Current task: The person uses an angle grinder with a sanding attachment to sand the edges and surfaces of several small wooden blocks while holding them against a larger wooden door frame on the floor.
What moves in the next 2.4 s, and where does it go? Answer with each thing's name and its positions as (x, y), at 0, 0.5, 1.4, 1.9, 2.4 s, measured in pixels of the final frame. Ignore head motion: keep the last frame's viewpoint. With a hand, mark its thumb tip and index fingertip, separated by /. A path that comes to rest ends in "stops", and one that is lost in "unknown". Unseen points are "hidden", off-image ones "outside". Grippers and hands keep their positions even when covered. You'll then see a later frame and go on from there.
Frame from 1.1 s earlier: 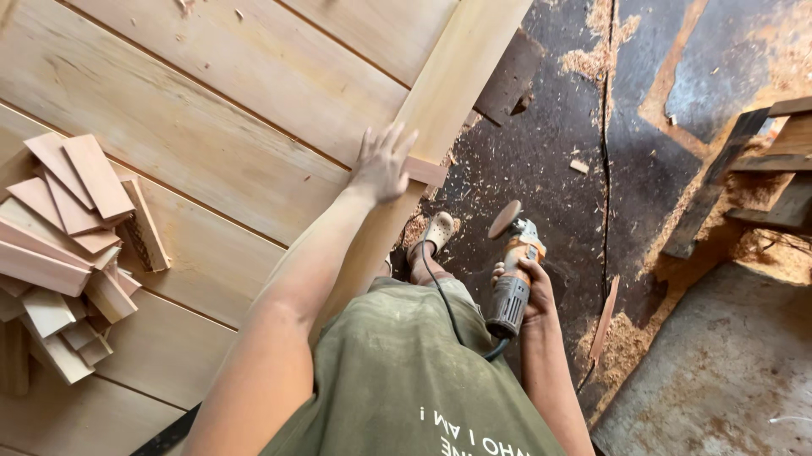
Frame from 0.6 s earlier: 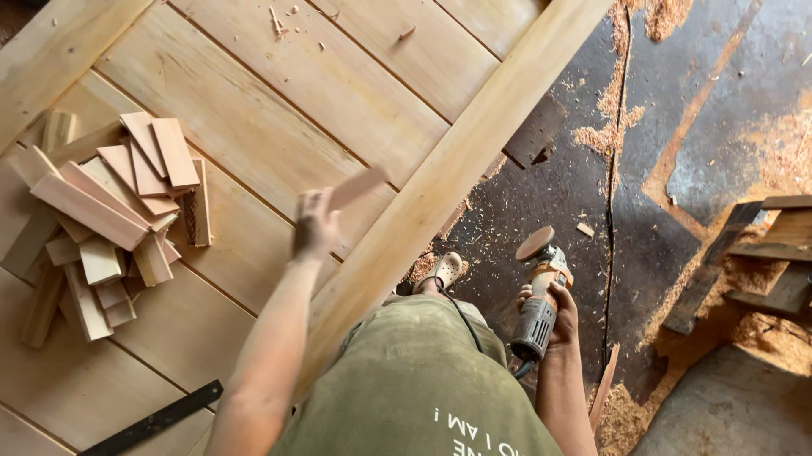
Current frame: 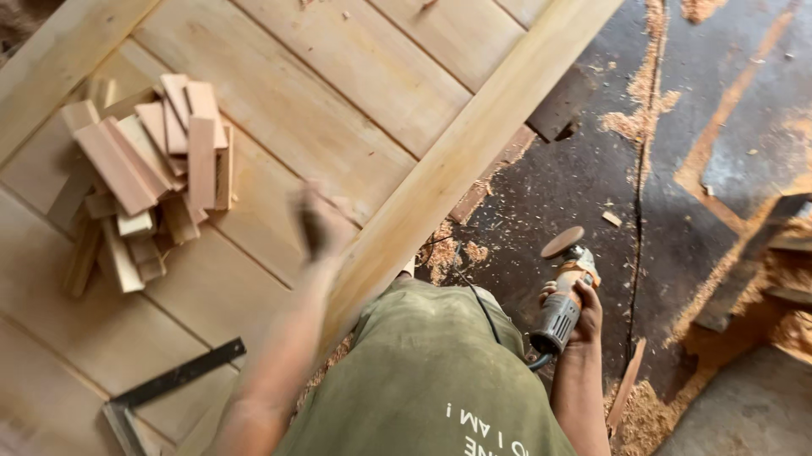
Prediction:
angle grinder with sanding disc: (567, 288) (570, 330) (423, 208) (401, 186) (393, 198)
left hand: (333, 201)/(331, 204) (567, 351)/(568, 378) (437, 230)/(428, 236) (414, 207)/(402, 214) (412, 228)/(392, 234)
right hand: (579, 279)/(556, 273) (577, 316)/(555, 314) (520, 305)/(506, 307) (490, 273)/(479, 276) (501, 268)/(488, 270)

